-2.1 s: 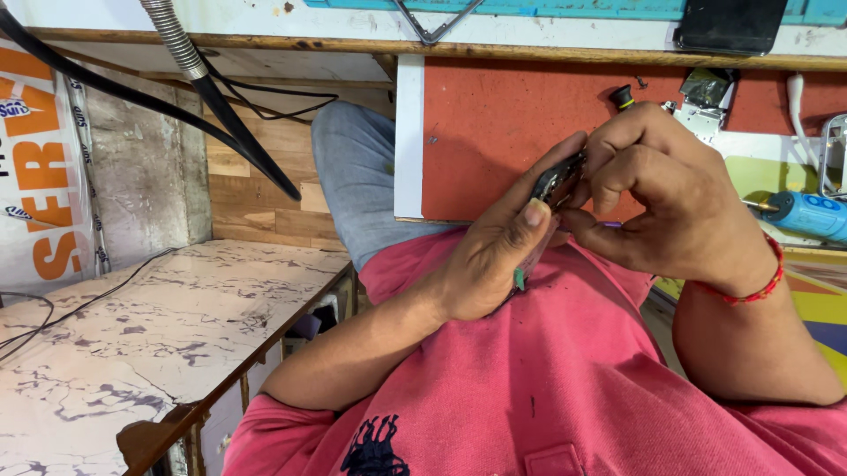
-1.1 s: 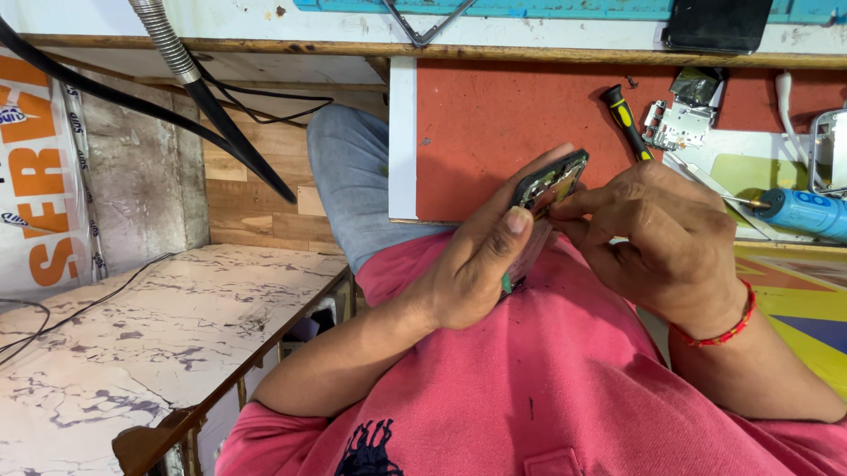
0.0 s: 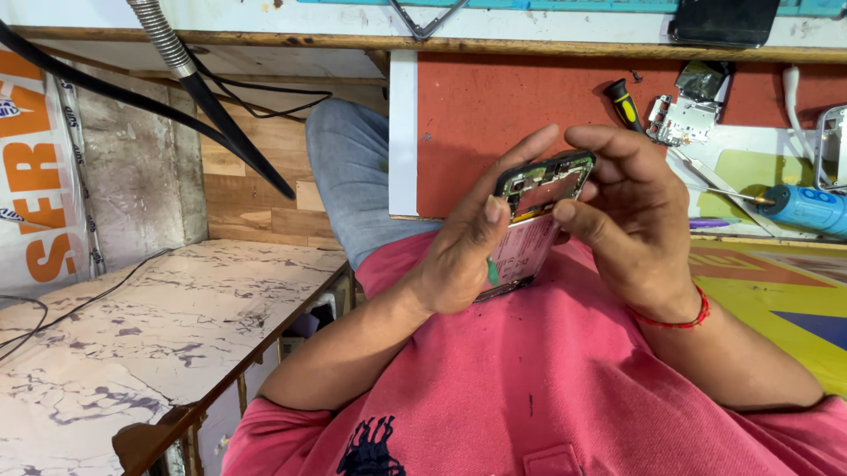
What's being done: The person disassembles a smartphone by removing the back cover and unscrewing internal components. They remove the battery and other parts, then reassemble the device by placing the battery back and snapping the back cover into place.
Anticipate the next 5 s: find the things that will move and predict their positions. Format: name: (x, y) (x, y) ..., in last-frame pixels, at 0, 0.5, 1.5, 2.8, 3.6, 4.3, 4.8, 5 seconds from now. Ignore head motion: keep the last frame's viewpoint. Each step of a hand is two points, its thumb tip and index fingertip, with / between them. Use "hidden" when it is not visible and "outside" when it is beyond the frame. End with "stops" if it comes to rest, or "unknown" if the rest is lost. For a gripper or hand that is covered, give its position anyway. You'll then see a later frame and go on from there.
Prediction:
left hand: (494, 204)/(543, 141) (505, 213)/(550, 153) (496, 195)/(538, 136) (502, 195)/(543, 137) (490, 195)/(528, 129) (464, 182)/(527, 123) (471, 190)/(533, 137) (473, 192)/(535, 139)
right hand: (556, 212)/(583, 133) (530, 229)/(549, 220) (560, 207)/(585, 132) (535, 209)/(563, 157) (531, 207)/(551, 142) (573, 195)/(559, 160) (550, 195)/(553, 164) (548, 200)/(555, 167)

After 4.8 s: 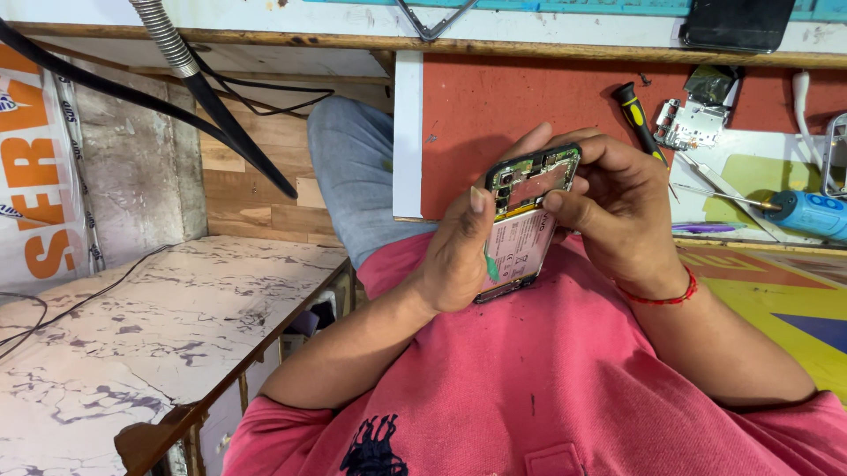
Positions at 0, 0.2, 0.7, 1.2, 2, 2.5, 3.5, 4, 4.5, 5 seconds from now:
smartphone with back cover removed: (524, 221) (524, 223) (526, 223) (527, 225) (520, 226) (534, 223) (529, 223) (472, 195) (495, 263) (488, 228)
left hand: (474, 193)/(536, 140) (476, 195)/(537, 141) (481, 196)/(541, 144) (481, 196)/(543, 146) (485, 208)/(541, 151) (504, 211)/(547, 152) (502, 206)/(546, 149) (401, 171)/(466, 106) (446, 256)/(507, 168) (478, 210)/(476, 146)
right hand: (552, 198)/(556, 166) (550, 202)/(557, 170) (547, 205)/(559, 176) (550, 202)/(560, 175) (540, 206)/(553, 178) (538, 213)/(556, 171) (534, 209)/(583, 134) (510, 238)/(508, 174) (537, 267)/(515, 236) (537, 221)/(519, 220)

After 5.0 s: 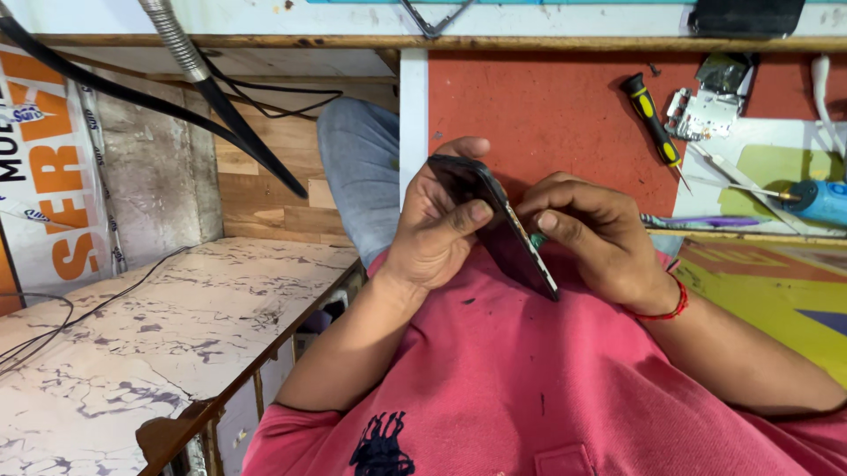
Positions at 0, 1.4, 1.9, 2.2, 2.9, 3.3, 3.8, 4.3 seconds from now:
left hand: (484, 207)/(481, 143) (493, 205)/(485, 152) (494, 206)/(485, 154) (493, 205)/(486, 155) (493, 206)/(485, 159) (498, 191)/(488, 162) (496, 188)/(492, 165) (491, 188)/(487, 165)
right hand: (545, 216)/(526, 216) (539, 219)/(536, 230) (540, 219)/(535, 232) (540, 219)/(535, 232) (538, 221)/(535, 231) (544, 210)/(535, 220) stops

